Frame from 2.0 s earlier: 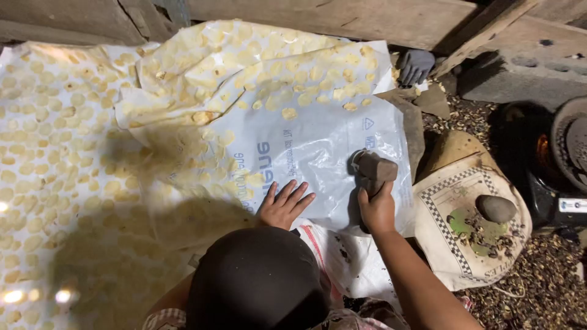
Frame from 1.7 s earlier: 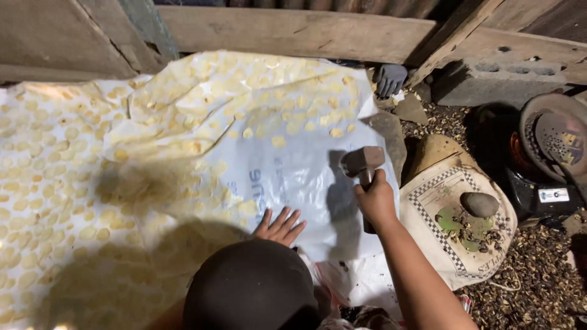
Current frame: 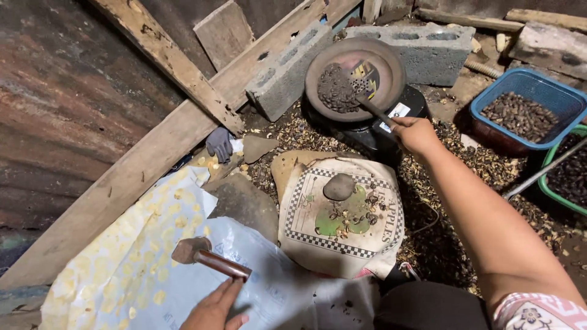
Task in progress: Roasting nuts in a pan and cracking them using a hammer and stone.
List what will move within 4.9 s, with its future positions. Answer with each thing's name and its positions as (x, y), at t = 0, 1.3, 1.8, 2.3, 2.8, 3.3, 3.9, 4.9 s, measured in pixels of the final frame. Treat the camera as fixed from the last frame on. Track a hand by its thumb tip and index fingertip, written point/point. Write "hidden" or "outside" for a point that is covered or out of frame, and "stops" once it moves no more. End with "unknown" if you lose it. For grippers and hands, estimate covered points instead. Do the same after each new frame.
perforated metal skimmer with wooden handle: (363, 90) (374, 69) (357, 70) (355, 79) (392, 53) (377, 79) (369, 65) (358, 82)
right hand: (393, 127)/(390, 122) (406, 120)/(406, 103) (389, 123)/(389, 112) (392, 134)/(387, 118) (418, 110)/(420, 92) (407, 114)/(410, 105) (402, 118)/(402, 99) (399, 123)/(395, 117)

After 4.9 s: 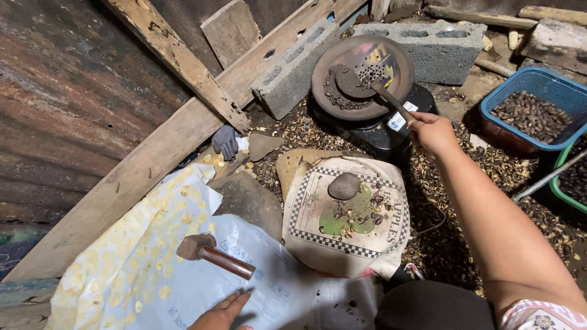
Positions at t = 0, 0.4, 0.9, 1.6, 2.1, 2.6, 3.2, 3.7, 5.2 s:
perforated metal skimmer with wooden handle: (369, 79) (373, 58) (366, 73) (366, 73) (361, 88) (369, 79) (367, 82) (361, 81) (370, 87)
left hand: (249, 326)/(246, 293) (248, 326)/(246, 293) (248, 329)/(247, 294) (250, 328)/(247, 294) (251, 329)/(247, 294) (250, 327)/(247, 294) (252, 329)/(248, 294) outside/(250, 294) (270, 322)/(268, 289)
right hand: (409, 122)/(405, 116) (412, 118)/(413, 97) (406, 125)/(404, 106) (398, 124)/(398, 108) (403, 130)/(397, 124) (407, 124)/(405, 117) (407, 125)/(412, 120) (408, 121)/(413, 117) (413, 129)/(417, 123)

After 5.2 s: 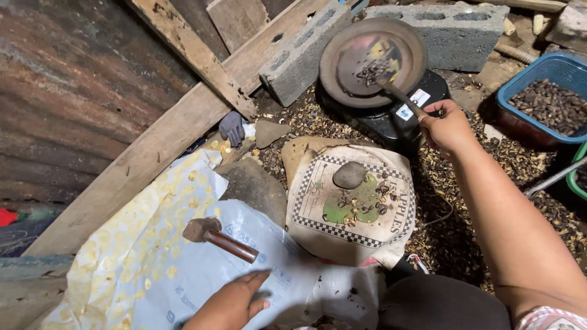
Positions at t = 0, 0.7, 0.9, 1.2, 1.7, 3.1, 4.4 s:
perforated metal skimmer with wooden handle: (376, 73) (395, 63) (406, 52) (384, 54) (410, 27) (383, 85) (383, 85)
round grey stone: (349, 175) (349, 175) (349, 175) (349, 175) (349, 175) (349, 175) (353, 206)
left hand: (267, 305)/(267, 274) (336, 111)/(343, 106) (345, 107)/(352, 102) (327, 94)/(335, 95) (333, 153)/(337, 151) (324, 202)/(326, 199) (332, 207)/(329, 199)
right hand: (419, 118)/(424, 112) (441, 116)/(450, 106) (450, 107)/(460, 97) (443, 107)/(448, 97) (451, 89)/(457, 79) (371, 203)/(369, 196) (344, 211)/(344, 191)

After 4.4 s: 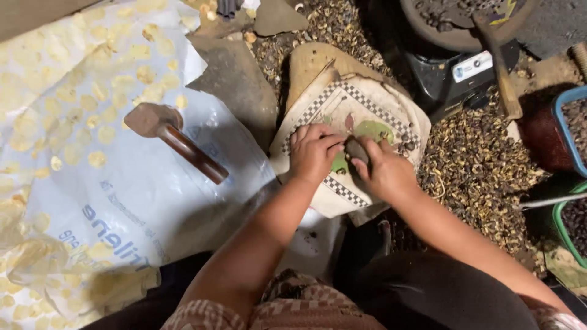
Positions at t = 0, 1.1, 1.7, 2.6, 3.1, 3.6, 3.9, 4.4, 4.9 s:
round grey stone: (358, 149) (332, 134) (349, 132) (343, 126) (334, 115) (309, 128) (319, 118) (369, 99) (371, 99)
left hand: (340, 144)/(340, 134) (319, 142)/(317, 124) (326, 137)/(329, 128) (323, 137)/(318, 127) (312, 135)/(306, 125) (312, 148)/(291, 116) (313, 149)/(296, 119) (315, 150)/(299, 119) (317, 148)/(306, 122)
right hand: (354, 155)/(364, 131) (335, 146)/(337, 119) (347, 144)/(351, 115) (339, 139)/(345, 111) (332, 125)/(338, 105) (311, 140)/(312, 113) (316, 129)/(326, 108) (371, 129)/(367, 103) (350, 142)/(353, 139)

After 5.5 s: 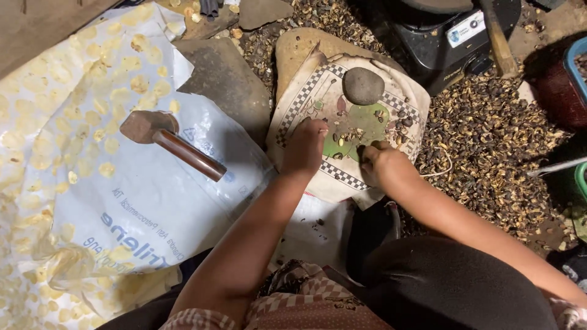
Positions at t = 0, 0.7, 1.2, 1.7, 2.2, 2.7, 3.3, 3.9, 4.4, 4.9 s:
metal hammer with brown handle: (166, 139) (166, 139) (166, 139) (166, 139) (202, 158) (114, 106) (127, 136) (123, 130) (62, 124) (63, 125)
handful of pale nut kernels: (340, 140) (314, 156) (263, 166) (2, 236) hidden hidden hidden hidden hidden hidden
left hand: (326, 134)/(325, 129) (303, 140)/(314, 144) (272, 151)/(278, 151) (26, 196)/(41, 197) (116, 164)/(110, 154) (130, 149)/(129, 148) (102, 183)/(89, 175) (94, 187)/(91, 177) (108, 162)/(84, 147) (151, 187)/(128, 171)
right hand: (364, 166)/(367, 159) (337, 144)/(338, 136) outside (175, 160)/(181, 133) (195, 174)/(204, 151) (109, 142)/(121, 135) (124, 148)/(137, 128) (121, 152)/(137, 135) (61, 159)/(74, 154) (61, 150)/(82, 136)

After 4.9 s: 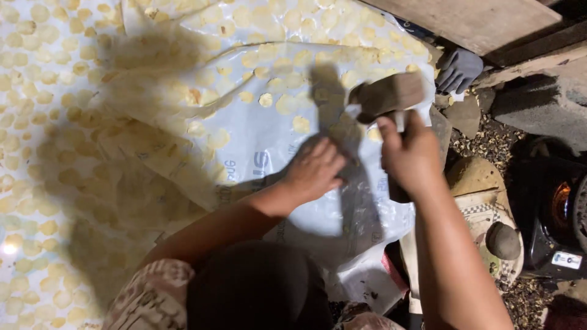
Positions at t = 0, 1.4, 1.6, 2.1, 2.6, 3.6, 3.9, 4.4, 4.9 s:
metal hammer with brown handle: (392, 106) (336, 126) (345, 116) (401, 130) (315, 131) (391, 213) (387, 213) (393, 208) (508, 174)
pale blue printed plastic sheet: (307, 151) (307, 151) (307, 151) (307, 151) (307, 151) (307, 151) (307, 151) (312, 159) (327, 142)
left hand: (340, 181)/(335, 152) (293, 149)/(297, 134) (281, 152)/(291, 141) (298, 146)/(295, 120) (255, 134)/(259, 115) (287, 233)/(296, 221) (303, 254)/(314, 248) (292, 194)/(297, 193) (401, 142)/(423, 118)
right hand: (378, 124)/(391, 125) (329, 148)/(348, 145) (333, 141)/(354, 143) (359, 155)/(362, 157) (307, 153)/(327, 148) (379, 222)/(398, 221) (377, 223)/(397, 225) (386, 222)/(402, 222) (479, 186)/(482, 191)

